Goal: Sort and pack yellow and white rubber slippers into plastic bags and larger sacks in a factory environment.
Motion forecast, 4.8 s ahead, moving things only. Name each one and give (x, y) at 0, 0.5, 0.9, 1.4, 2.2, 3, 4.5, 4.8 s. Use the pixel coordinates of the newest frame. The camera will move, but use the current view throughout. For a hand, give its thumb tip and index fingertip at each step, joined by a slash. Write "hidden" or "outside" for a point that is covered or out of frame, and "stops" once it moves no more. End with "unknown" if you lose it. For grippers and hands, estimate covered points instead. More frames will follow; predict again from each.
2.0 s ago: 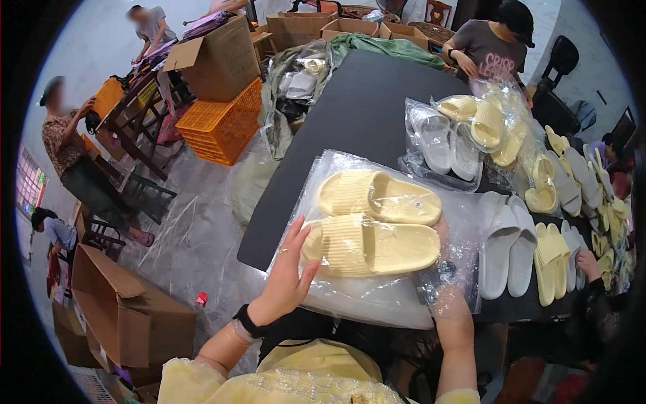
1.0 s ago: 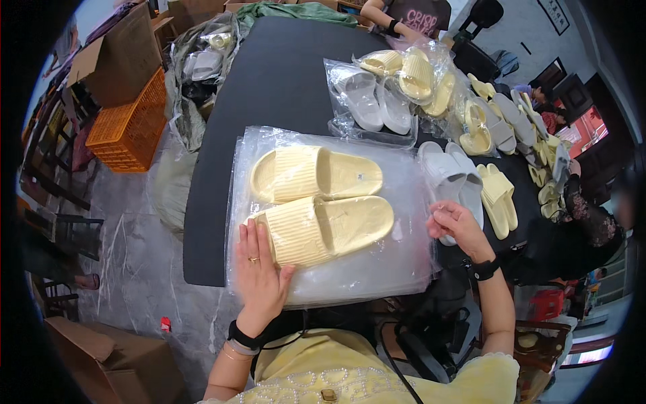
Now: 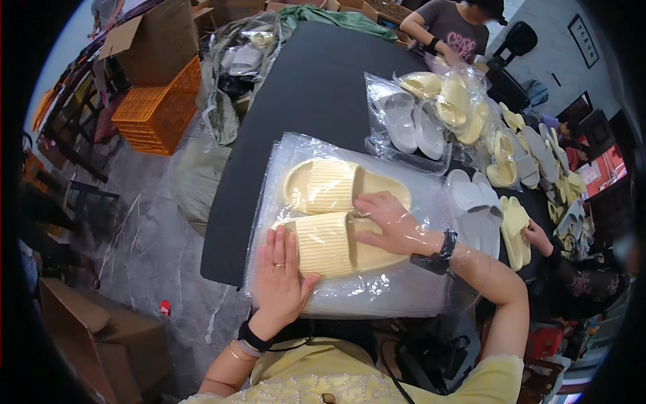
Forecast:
pair of yellow slippers: (341, 217) (338, 216) (354, 217) (516, 233) (338, 197) (334, 202) (430, 229) (442, 210)
clear plastic bag: (358, 230) (352, 223) (353, 227) (343, 221) stops
left hand: (320, 276)/(290, 234) (323, 285)/(288, 243) (314, 269)/(279, 233) (331, 278)/(292, 235) (273, 288)/(256, 285) (311, 297)/(309, 280) (320, 298)/(298, 255) (326, 294)/(303, 254)
right hand: (363, 236)/(357, 205) (349, 223)/(349, 211) (368, 225)/(358, 210) (529, 236)/(529, 233) (352, 191)/(355, 185) (342, 197)/(343, 185) (440, 230)/(445, 234) (451, 210)/(454, 212)

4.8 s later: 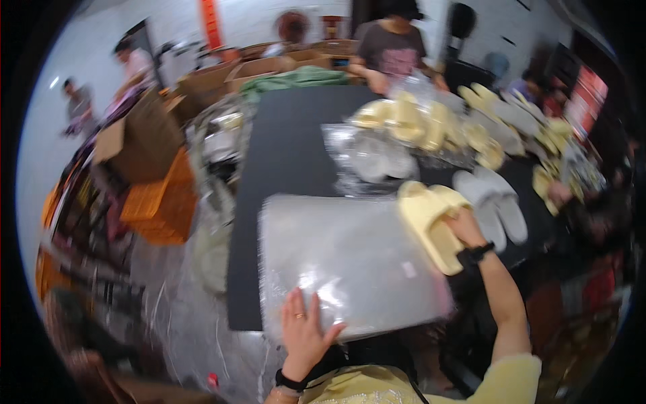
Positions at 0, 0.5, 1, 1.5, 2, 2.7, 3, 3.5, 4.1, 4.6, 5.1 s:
pair of yellow slippers: (434, 220) (449, 217) stops
left hand: (340, 326)/(311, 297) (349, 326)/(320, 298) (351, 320)/(323, 292) (336, 324)/(312, 299) (209, 296)/(206, 269) (216, 178)/(220, 164) (222, 217)/(224, 209) (215, 203)/(214, 205) (214, 196)/(214, 197) (222, 219)/(221, 221) unknown
right hand: (440, 218)/(445, 218) (440, 226)/(432, 226) (361, 238)/(345, 246) (358, 237)/(337, 239) (353, 247)/(337, 243) (364, 255)/(347, 257) (362, 259)/(346, 263) (360, 254)/(343, 260) (369, 251)/(352, 258) (366, 260)/(349, 267) (350, 251)/(332, 258)

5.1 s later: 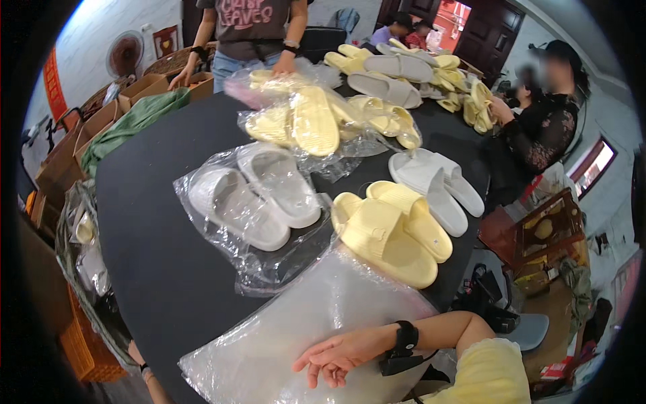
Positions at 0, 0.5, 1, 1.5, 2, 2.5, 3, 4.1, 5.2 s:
right hand: (312, 356)/(295, 368) (308, 361)/(292, 373) (311, 360)/(296, 374) (327, 353)/(313, 363) (329, 346)/(314, 359) (328, 348)/(313, 360) (328, 350)/(314, 362) (333, 336)/(317, 347) (330, 341)/(317, 353)

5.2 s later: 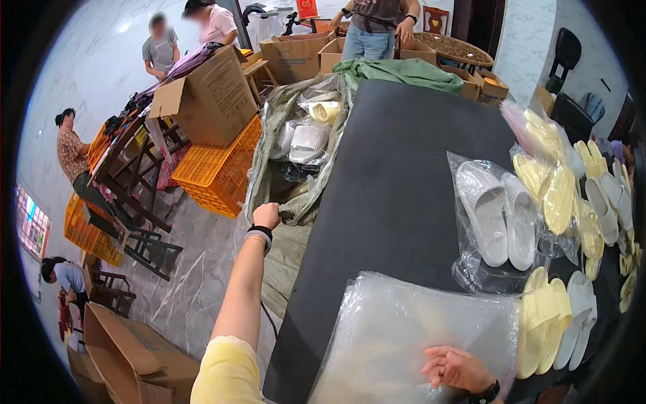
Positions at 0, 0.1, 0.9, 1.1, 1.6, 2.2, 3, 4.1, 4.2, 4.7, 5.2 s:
olive woven sack of slippers: (301, 149) (301, 150) (302, 151) (302, 152) (301, 153) (294, 125) (249, 103) (246, 173) (221, 173) (215, 214) (238, 231)
left hand: (275, 212)/(277, 212) (276, 213)/(277, 213) (278, 217)/(279, 216) (278, 218)/(278, 217) (279, 219)/(278, 218) (265, 198)/(265, 198) (177, 87)/(172, 83) (287, 293)/(249, 273) (331, 277)/(321, 248) (351, 266)/(353, 254) (395, 310)/(393, 282)
right hand: (451, 354)/(428, 353) (453, 353)/(429, 352) (452, 354)/(428, 354) (452, 354)/(429, 354) (452, 354)/(428, 354) (448, 353)/(425, 351) (447, 343)/(425, 344) (440, 340)/(421, 333) (441, 345)/(422, 337) (432, 363)/(426, 341) (408, 398)/(388, 371)

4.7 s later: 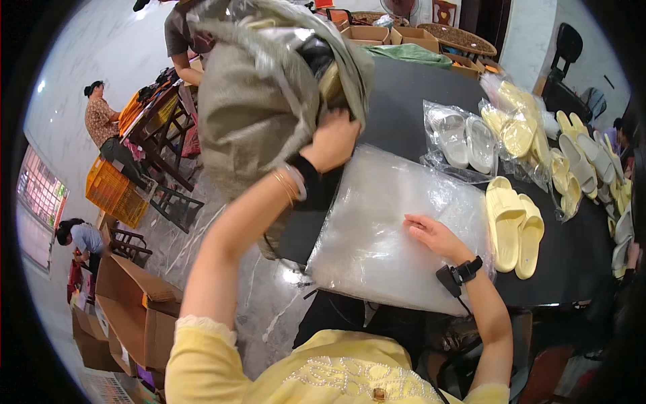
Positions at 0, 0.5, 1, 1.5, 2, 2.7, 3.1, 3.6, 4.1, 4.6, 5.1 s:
pair of yellow slippers: (513, 226) (513, 226) (513, 226) (513, 227) (476, 224) (423, 243) stops
olive woven sack of slippers: (275, 106) (282, 126) (299, 117) (299, 117) (299, 117) (274, 142) (268, 133) (282, 122) (271, 122) (281, 138) (276, 127)
bagged pair of white slippers: (273, 75) (273, 75) (273, 75) (273, 75) (273, 75) (273, 75) (273, 75) (273, 75) (273, 75) (273, 75) (260, 101)
bagged pair of yellow slippers: (331, 83) (331, 83) (331, 83) (331, 83) (331, 83) (331, 83) (331, 83) (331, 83) (331, 83) (331, 83) (314, 135)
bagged pair of black slippers: (314, 109) (314, 109) (314, 109) (314, 109) (314, 109) (314, 109) (314, 109) (314, 109) (314, 109) (314, 109) (279, 132)
left hand: (348, 134)/(350, 129) (382, 188)/(379, 167) (354, 206)/(356, 145) (389, 259)/(401, 222) (390, 259)/(402, 221) (267, 79)/(246, 57) (297, 188)/(307, 172) (308, 176)/(317, 158) (245, 210)/(245, 201) (282, 252)/(276, 232) (303, 223)/(287, 194)
right hand: (413, 233)/(408, 218) (370, 143)/(356, 115) (498, 261)/(496, 243) (516, 222)/(524, 229) (490, 234)/(492, 228) (493, 173)/(473, 119) (342, 94)/(313, 83) (379, 115)/(376, 105) (342, 169)/(342, 167) (345, 132)/(340, 121) (307, 116)/(304, 117)

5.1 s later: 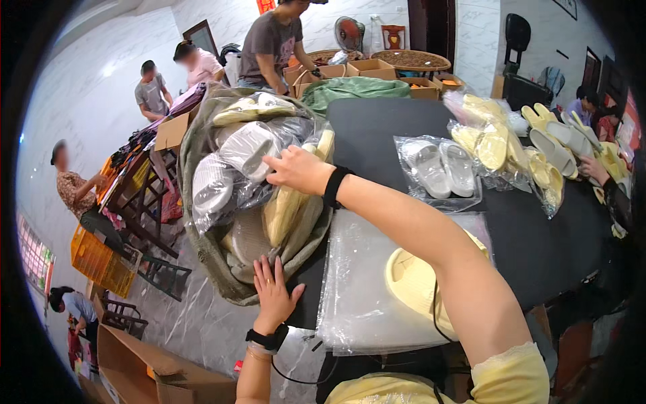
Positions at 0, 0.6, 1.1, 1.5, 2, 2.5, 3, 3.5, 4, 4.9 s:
bagged pair of white slippers: (234, 167) (397, 113) (406, 115) (407, 120) (407, 120) (407, 120) (407, 120) (407, 120) (407, 120) hidden
bagged pair of yellow slippers: (295, 197) (432, 182) stops
bagged pair of black slippers: (257, 194) (355, 161) (335, 160) stops
bunch of bagged grey and yellow slippers: (249, 237) (249, 237) (249, 237) (249, 237) (249, 237) (259, 182) (455, 50) (473, 124) (495, 120) (495, 120)
bagged pair of yellow slippers: (252, 108) (252, 108) (252, 108) (252, 108) (252, 108) (252, 108) (252, 108) (252, 108) (277, 116) (421, 114)
left hand: (299, 284)/(277, 259) (305, 286)/(284, 263) (301, 284)/(280, 262) (305, 284)/(286, 261) (248, 228)/(217, 210) (242, 228)/(227, 216) (411, 99)/(408, 75) (458, 170)/(468, 130) (261, 123)/(256, 110) (402, 163)/(400, 120)
right hand: (284, 177)/(281, 179) (473, 152)/(472, 148) (416, 174)/(422, 149) (438, 182)/(432, 161) (527, 297)/(525, 279) (511, 263)/(507, 260) (510, 268)/(506, 264) (513, 267)/(507, 264) (518, 271)/(512, 266) (511, 268)/(505, 264)

